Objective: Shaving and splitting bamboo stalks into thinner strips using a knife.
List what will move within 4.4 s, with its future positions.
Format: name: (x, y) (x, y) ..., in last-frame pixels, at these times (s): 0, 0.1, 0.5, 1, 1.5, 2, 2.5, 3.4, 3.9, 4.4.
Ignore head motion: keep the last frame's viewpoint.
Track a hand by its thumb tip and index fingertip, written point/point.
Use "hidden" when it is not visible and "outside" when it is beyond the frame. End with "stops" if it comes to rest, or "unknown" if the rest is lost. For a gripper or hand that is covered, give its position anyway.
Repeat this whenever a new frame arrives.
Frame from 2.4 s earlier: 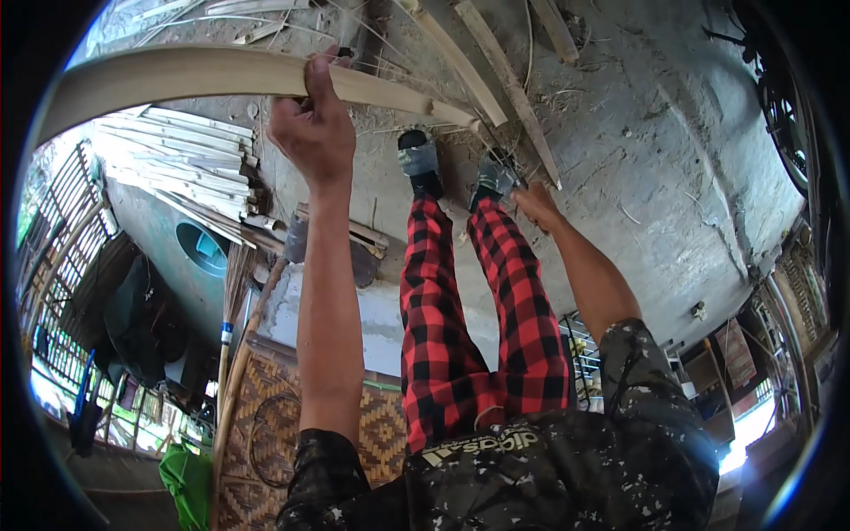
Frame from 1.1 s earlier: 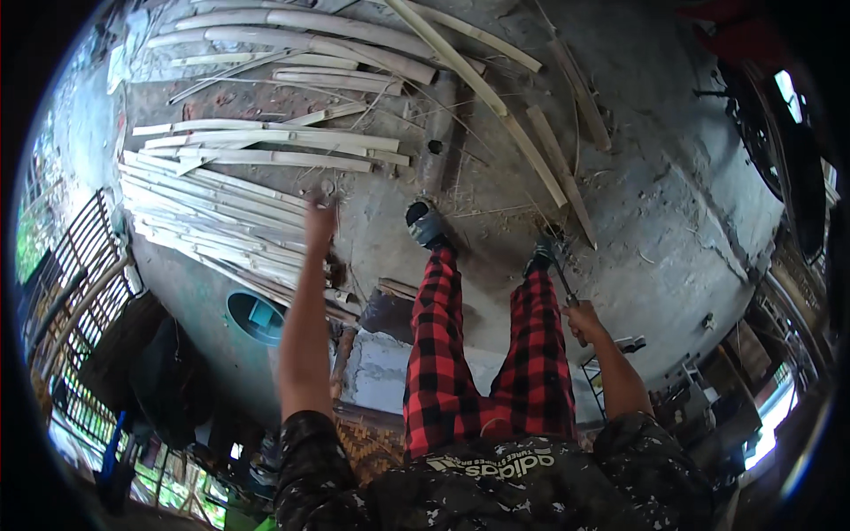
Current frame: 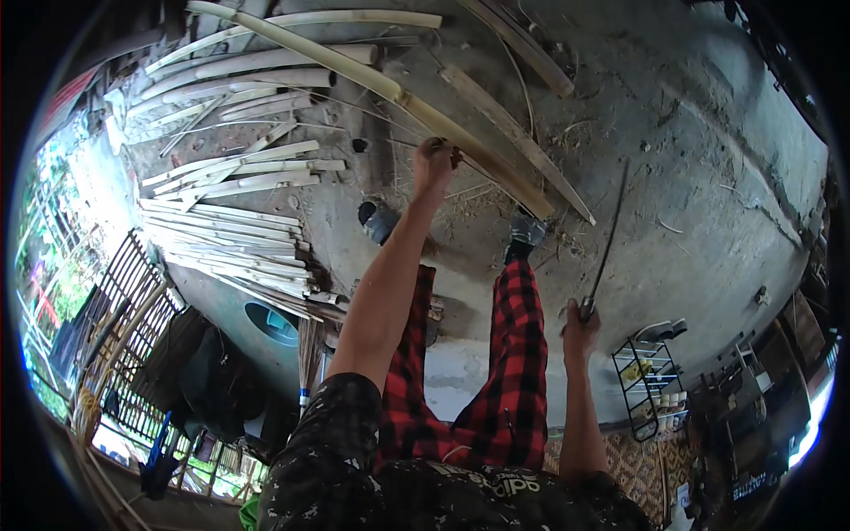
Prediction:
long split bamboo strip: (396, 93) (377, 97) (362, 123) (369, 138) (349, 163) (333, 140) hidden hidden (112, 84) (106, 141)
machete with a dark handle: (606, 252) (616, 219) (509, 160) (555, 158) (560, 146) (793, 151) hidden hidden outside (451, 255)
left hand: (449, 139)/(455, 143) (436, 147)/(441, 147) (423, 179)/(434, 178) (336, 206)/(339, 199) (310, 215)/(319, 206) (430, 191)/(439, 163) unknown
right hand: (568, 301)/(575, 317) (567, 272)/(579, 287) (520, 248)/(545, 238) (534, 246)/(556, 239) (542, 235)/(564, 230) (688, 341)/(719, 330) unknown

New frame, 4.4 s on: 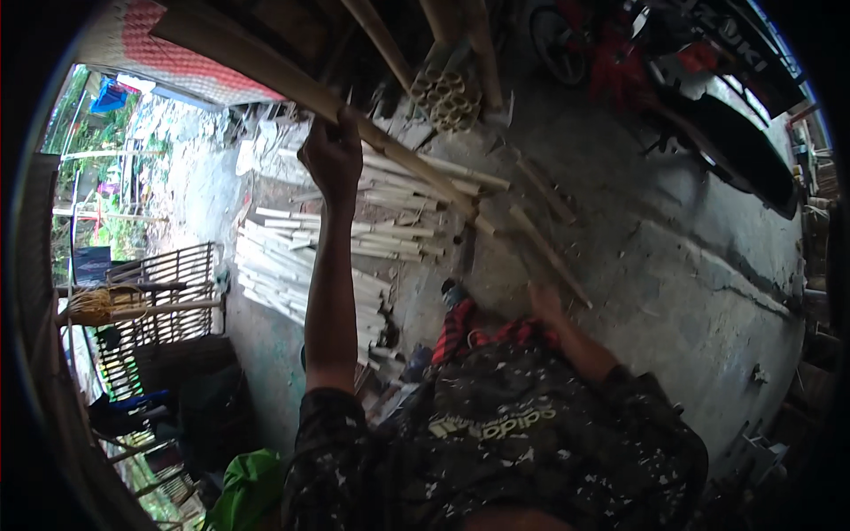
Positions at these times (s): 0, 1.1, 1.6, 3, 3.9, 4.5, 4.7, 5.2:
long split bamboo strip: (388, 146) (278, 234) (286, 224) (347, 235) stops
machete with a dark handle: (521, 259) (553, 278) (525, 273) (534, 292) (526, 235) (507, 222) stops
whole round bamboo pole: (375, 175) (375, 175) (375, 175) (375, 175) (375, 175) (396, 180) (393, 186) (374, 176)
left hand: (353, 104)/(341, 102) (198, 228)/(204, 232) (228, 220)/(231, 232) (388, 303)/(385, 305) (461, 212)/(460, 198) (464, 197)/(471, 185) (460, 202)/(468, 189) (447, 193)/(455, 178)
right hand: (535, 282)/(540, 282) (565, 297)/(565, 314) (545, 298)/(543, 315) (550, 317)/(546, 334) (536, 282)/(544, 281) (525, 261)/(530, 255) (532, 258)/(539, 250) (556, 270)/(562, 256)

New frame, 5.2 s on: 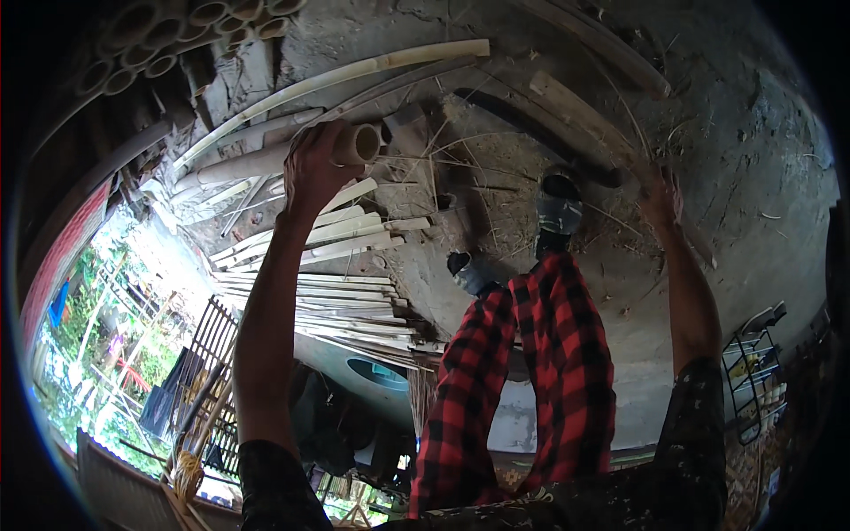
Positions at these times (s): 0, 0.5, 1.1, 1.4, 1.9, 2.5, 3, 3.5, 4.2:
machete with a dark handle: (534, 129) (534, 129) (522, 161) (568, 235) (653, 527) (675, 504) (717, 456) hidden hidden
whole round bamboo pole: (259, 162) (176, 248) (138, 336) (158, 305) (140, 283) (168, 343) (286, 304) (540, 111) hidden
left hand: (355, 163)/(346, 122) (209, 264)/(165, 275) (128, 449)/(121, 455) unknown
right hand: (644, 188)/(650, 157) (608, 174)/(618, 151) (606, 220)/(619, 192) (594, 287)/(590, 276) (658, 462)/(649, 457) (683, 451)/(677, 459) (755, 419)/(728, 408) unknown

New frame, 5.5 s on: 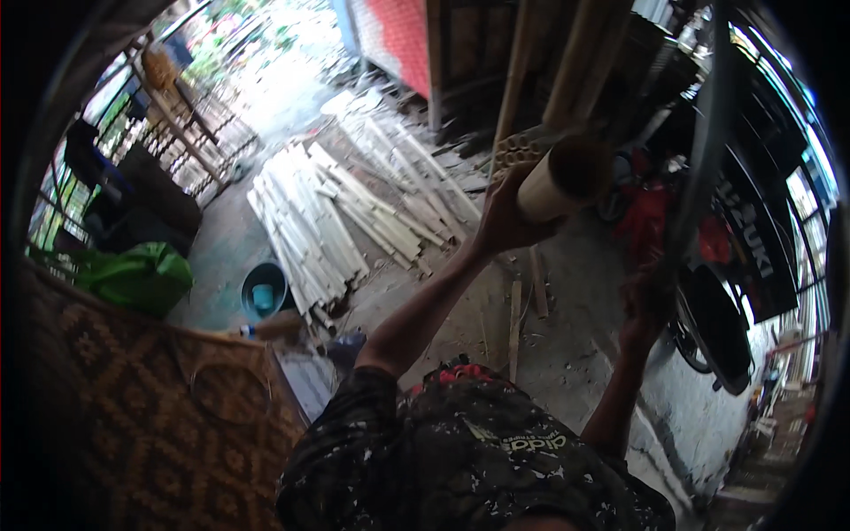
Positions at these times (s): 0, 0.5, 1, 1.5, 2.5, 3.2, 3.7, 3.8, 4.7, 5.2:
machete with a dark handle: (700, 166) (656, 285) (622, 324) (625, 330) (628, 337) (611, 321) (602, 324) (606, 318) (616, 310) (617, 299)
whole round bamboo pole: (538, 196) (566, 285) (581, 314) (585, 328) (575, 316) (567, 299) (569, 294) (570, 292) (560, 281) (562, 277)
left hand: (564, 212)/(542, 160) (584, 299)/(581, 255) (602, 322)/(592, 286) (604, 333)/(592, 302) (584, 320)/(581, 289) (581, 312)/(574, 274) (583, 309)/(573, 271) (583, 308)/(573, 269) (575, 297)/(568, 257) (572, 297)/(567, 259)
right hand: (639, 270)/(643, 260) (604, 421)/(615, 402) (609, 443)/(622, 429) (616, 440)/(623, 427) (624, 448)/(618, 443) (605, 454)/(615, 443) (599, 437)/(609, 431) (600, 437)/(606, 429) (610, 437)/(617, 428) (605, 424)/(608, 413)

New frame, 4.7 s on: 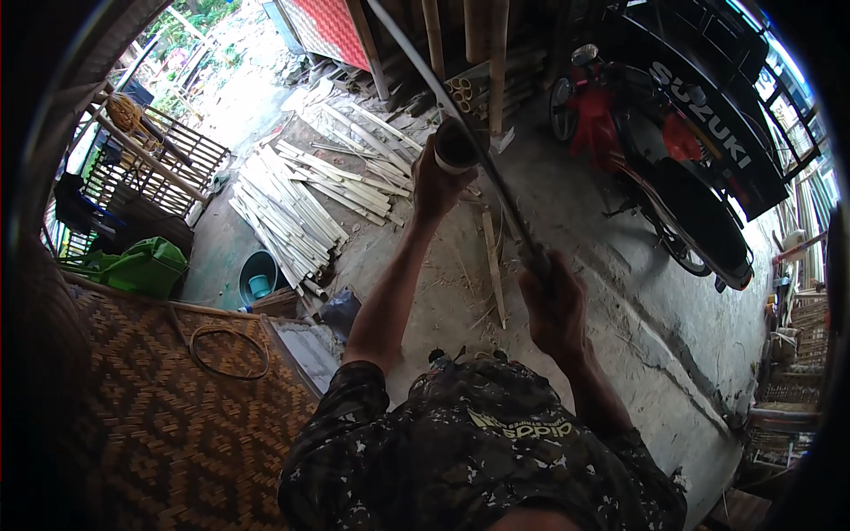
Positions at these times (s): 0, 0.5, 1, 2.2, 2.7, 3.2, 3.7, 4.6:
machete with a dark handle: (467, 133) (477, 131) (460, 136) (510, 89) (510, 101) (491, 71) (406, 17) outside
whole round bamboo pole: (454, 153) (456, 149) (451, 146) (485, 112) (485, 108) (471, 94) (400, 49) (392, 56)
right hand: (526, 275)/(532, 264) (520, 264)/(524, 255) (512, 258)/(525, 254) (541, 208)/(550, 210) (534, 193)/(545, 201) (502, 152)/(501, 169) (417, 59)/(403, 82) (536, 205)/(539, 214)

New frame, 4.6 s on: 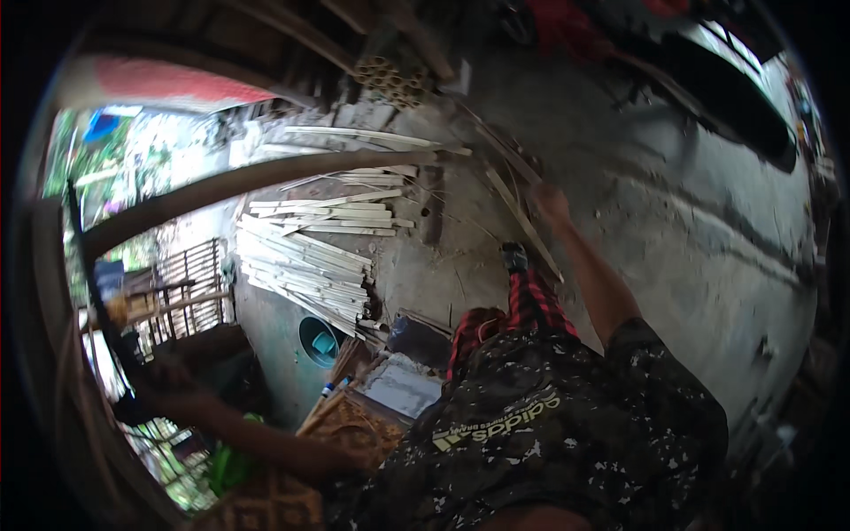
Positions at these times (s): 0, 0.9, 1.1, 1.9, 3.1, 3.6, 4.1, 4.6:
machete with a dark handle: (93, 285) hidden hidden (90, 132) (103, 261) (106, 275) (112, 302) (126, 291)
whole round bamboo pole: (252, 178) (337, 162) (332, 160) (192, 158) (209, 301) (204, 316) (205, 339) (218, 329)
flat wooden stick: (523, 223) (500, 216) (521, 229) outside (492, 40) (513, 52) (461, 116) (488, 108)
left hand: (139, 371)/(146, 358) (210, 197)/(217, 201) (160, 226)/(172, 225) (89, 245)/(101, 229) (96, 299)/(86, 264) (87, 311)/(91, 277) (91, 333)/(89, 302) (112, 328)/(102, 293)
right hand: (533, 186)/(540, 190) (525, 265)/(532, 252) (536, 283)/(548, 269) (598, 54)/(631, 8) (489, 261)/(505, 174) (535, 206)/(556, 195) (478, 291)/(499, 263) (510, 259)/(528, 253)

